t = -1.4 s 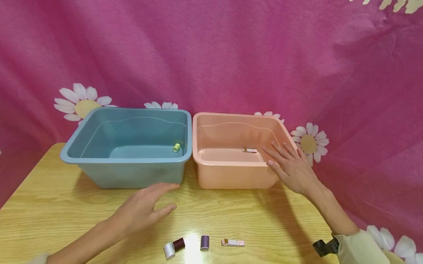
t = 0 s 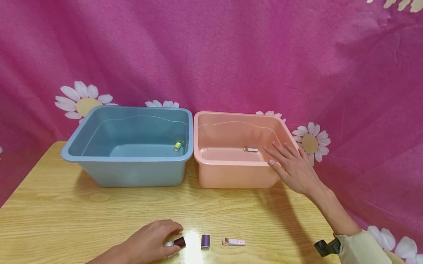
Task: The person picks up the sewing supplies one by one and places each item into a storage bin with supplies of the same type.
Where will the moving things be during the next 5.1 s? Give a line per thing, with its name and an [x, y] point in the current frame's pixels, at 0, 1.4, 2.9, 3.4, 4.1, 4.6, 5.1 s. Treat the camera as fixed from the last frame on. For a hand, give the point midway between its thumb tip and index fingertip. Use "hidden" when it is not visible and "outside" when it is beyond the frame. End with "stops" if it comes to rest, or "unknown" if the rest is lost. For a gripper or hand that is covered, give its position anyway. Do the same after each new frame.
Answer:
dark maroon thread spool: [180, 243] [179, 242] [167, 211] [165, 200] [157, 178] [155, 162] [149, 148]
left hand: [187, 236] [186, 239] [175, 210] [172, 199] [164, 178] [164, 163] [156, 151]

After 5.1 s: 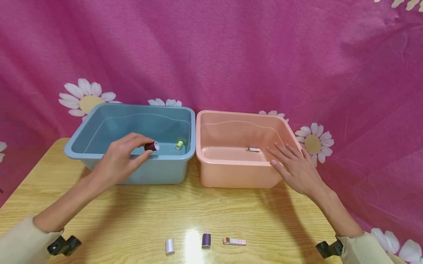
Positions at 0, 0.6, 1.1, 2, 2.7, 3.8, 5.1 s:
dark maroon thread spool: [151, 147] [146, 136] [146, 131] [147, 129] [149, 131] [158, 129] [156, 139]
left hand: [159, 149] [154, 140] [153, 135] [154, 132] [157, 134] [164, 132] [161, 141]

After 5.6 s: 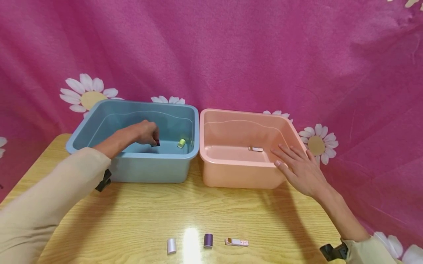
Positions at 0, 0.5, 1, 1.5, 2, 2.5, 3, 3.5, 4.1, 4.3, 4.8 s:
left hand: [162, 144] [163, 145] [163, 146] [163, 145] [163, 145] [164, 143] [164, 143] [166, 139] [167, 137] stops

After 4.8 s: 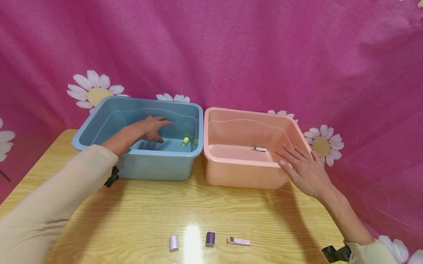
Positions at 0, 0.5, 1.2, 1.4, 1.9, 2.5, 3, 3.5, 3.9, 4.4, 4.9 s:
left hand: [173, 133] [173, 130] [181, 125] [185, 127] [190, 140] [199, 167] [198, 186] [198, 206] [191, 225] [183, 240] [179, 242]

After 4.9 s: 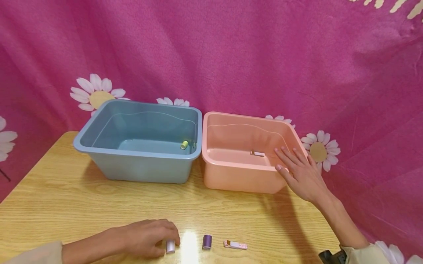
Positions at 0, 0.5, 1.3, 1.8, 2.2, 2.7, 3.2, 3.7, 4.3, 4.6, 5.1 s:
white thread spool: [171, 246] [170, 246] [168, 246] [167, 234] [166, 224] [165, 213] [162, 193] [159, 171] [156, 147] [156, 140] [155, 135]
left hand: [176, 244] [176, 244] [176, 243] [175, 232] [175, 223] [173, 212] [172, 193] [168, 173] [165, 148] [164, 142] [163, 136]

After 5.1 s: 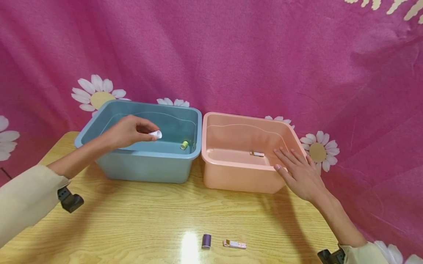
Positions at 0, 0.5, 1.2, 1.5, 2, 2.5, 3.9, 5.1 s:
white thread spool: [155, 135] [156, 134] [158, 137] [157, 137] [156, 137] [157, 140] [155, 147] [155, 149]
left hand: [163, 136] [164, 136] [165, 138] [164, 137] [163, 138] [163, 141] [160, 147] [160, 149]

